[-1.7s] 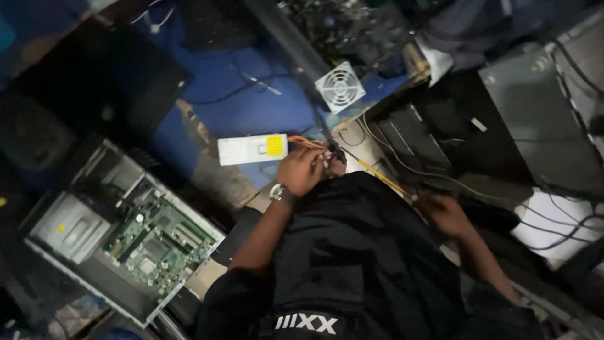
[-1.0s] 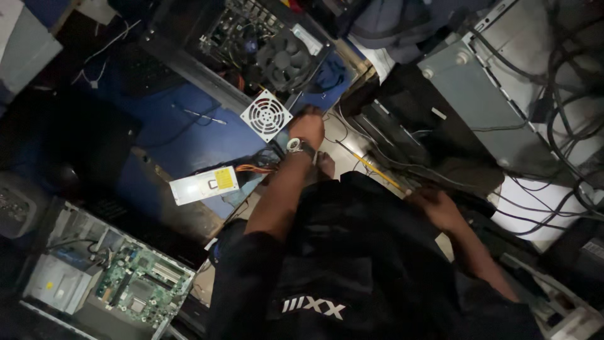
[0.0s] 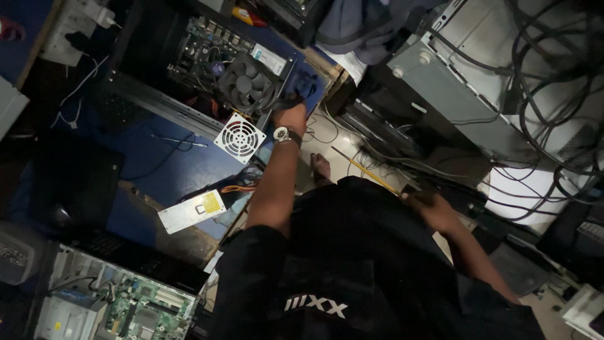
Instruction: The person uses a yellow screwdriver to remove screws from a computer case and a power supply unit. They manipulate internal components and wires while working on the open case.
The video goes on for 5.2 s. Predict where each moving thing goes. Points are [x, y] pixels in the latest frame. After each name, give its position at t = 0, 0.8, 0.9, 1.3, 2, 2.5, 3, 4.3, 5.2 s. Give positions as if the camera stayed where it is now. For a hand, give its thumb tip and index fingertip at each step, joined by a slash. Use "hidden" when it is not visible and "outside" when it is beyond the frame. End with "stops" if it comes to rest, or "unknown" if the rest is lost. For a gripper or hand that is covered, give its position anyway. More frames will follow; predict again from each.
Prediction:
long yellow screwdriver: [382, 182] [376, 178] [371, 180] [329, 192] [287, 217] [247, 242] [238, 243] [211, 213] [133, 202]
left hand: [301, 106]/[300, 103] [295, 158]/[296, 152] [283, 167]/[286, 161] [231, 197]/[233, 188] [188, 240]/[188, 234] [169, 255]/[168, 247] [152, 256]/[125, 232] [153, 256]/[127, 241] [161, 256]/[129, 249]
right hand: [407, 196]/[407, 201] [404, 194]/[401, 196] [399, 195]/[401, 199] [363, 205]/[360, 206] [309, 232]/[314, 239] [258, 273]/[263, 268] [244, 280]/[250, 269] [212, 253]/[221, 245] [138, 247]/[140, 234]

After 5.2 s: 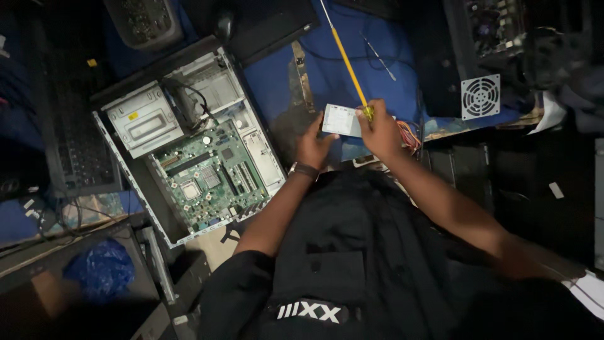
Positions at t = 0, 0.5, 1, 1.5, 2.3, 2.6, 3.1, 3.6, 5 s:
long yellow screwdriver: [350, 69] [347, 72] [352, 68] [376, 89] stops
silver power supply unit with yellow label and wires: [355, 123] [354, 122] [360, 124] [348, 141] [343, 140] [341, 138] [337, 133] [344, 134] [349, 138]
left hand: [340, 133]/[323, 104] [339, 127]/[327, 112] [331, 125]/[339, 102] [319, 140]/[323, 121] [316, 148]/[322, 112] [318, 145]/[314, 109] [328, 127]/[316, 115] [330, 118]/[315, 106] [357, 120]/[342, 95]
right hand: [356, 108]/[367, 99] [355, 107]/[367, 100] [359, 103]/[371, 96] [386, 112]/[400, 106] [386, 118]/[402, 103] [338, 146]/[352, 108] [324, 136]/[329, 97] [325, 132]/[328, 87] [346, 136]/[354, 111]

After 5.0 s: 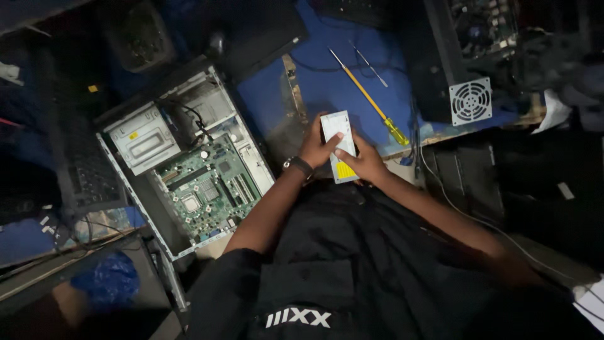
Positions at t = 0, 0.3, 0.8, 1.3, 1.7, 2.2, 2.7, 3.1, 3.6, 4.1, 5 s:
long yellow screwdriver: [371, 99] [371, 99] [371, 99] [371, 99] [371, 99] [371, 99] [371, 99] [371, 99] [371, 99] [371, 101] [384, 109]
silver power supply unit with yellow label and wires: [341, 147] [341, 144] [349, 148] [347, 178] [357, 227] [354, 219] [347, 157] [343, 159] [349, 148] stops
left hand: [343, 132]/[329, 107] [343, 131]/[325, 106] [353, 135]/[339, 109] [336, 154]/[327, 108] [351, 215]/[339, 167] [341, 190]/[333, 155] [343, 147]/[324, 123] [323, 169]/[329, 130] [326, 158]/[330, 125] [326, 157]/[326, 124] [324, 160]/[323, 128]
right hand: [331, 149]/[340, 123] [333, 142]/[339, 121] [335, 160]/[349, 117] [358, 190]/[373, 128] [368, 224]/[377, 172] [359, 220]/[377, 158] [345, 184]/[364, 130] [350, 178]/[340, 136] [364, 130]/[377, 105] [381, 128]/[393, 119] [398, 143]/[406, 135]

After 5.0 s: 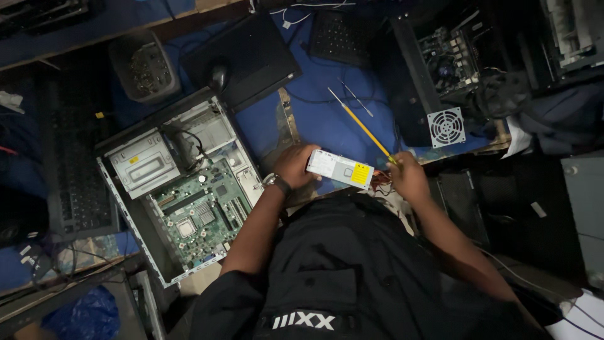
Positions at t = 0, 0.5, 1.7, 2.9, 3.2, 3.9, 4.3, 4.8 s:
long yellow screwdriver: [371, 136] [380, 180] [370, 192] stops
silver power supply unit with yellow label and wires: [340, 169] [336, 169] [329, 170] stops
right hand: [387, 161]/[394, 154] [405, 206]/[413, 198] [395, 212]/[405, 201] [393, 209]/[401, 198] [390, 209]/[400, 198] [392, 211]/[398, 202] stops

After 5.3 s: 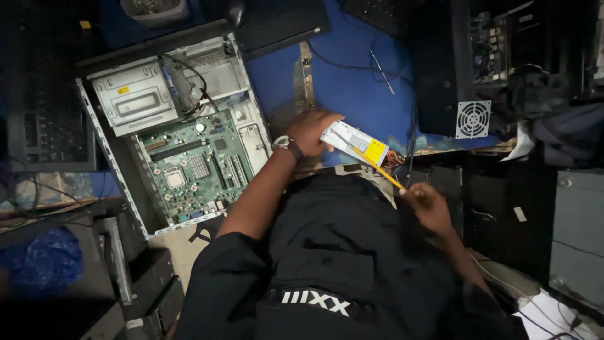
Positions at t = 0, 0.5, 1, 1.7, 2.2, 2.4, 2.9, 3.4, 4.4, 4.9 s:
long yellow screwdriver: [380, 170] [384, 172] [387, 173] [375, 107] [370, 100] [370, 105] stops
left hand: [332, 149]/[342, 117] [333, 149]/[345, 126] [334, 150]/[342, 128] [335, 150]/[342, 127] [334, 148]/[340, 114] [333, 149]/[336, 115] [331, 148]/[332, 119] stops
right hand: [402, 193]/[408, 195] [405, 195]/[409, 202] [408, 196]/[410, 202] [389, 127]/[400, 125] [379, 115]/[378, 110] [344, 130]/[344, 119] [335, 131]/[332, 122] [321, 135]/[320, 129] [313, 138]/[309, 128] [345, 125]/[348, 121]

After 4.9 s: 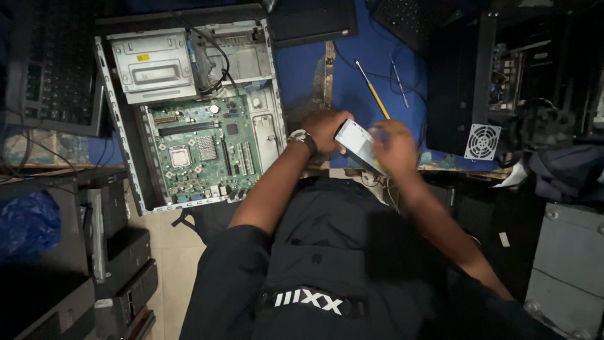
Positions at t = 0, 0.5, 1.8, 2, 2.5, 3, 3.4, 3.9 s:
long yellow screwdriver: [383, 110] [387, 113] [422, 152] [421, 151] [421, 149] [420, 149] [414, 148] [385, 143]
right hand: [370, 127]/[373, 124] [394, 141]/[407, 135] [456, 168]/[460, 157] [452, 164]/[460, 156] [450, 162]/[459, 153] [449, 162]/[457, 150] [455, 164]/[447, 145] [415, 159]/[415, 152]

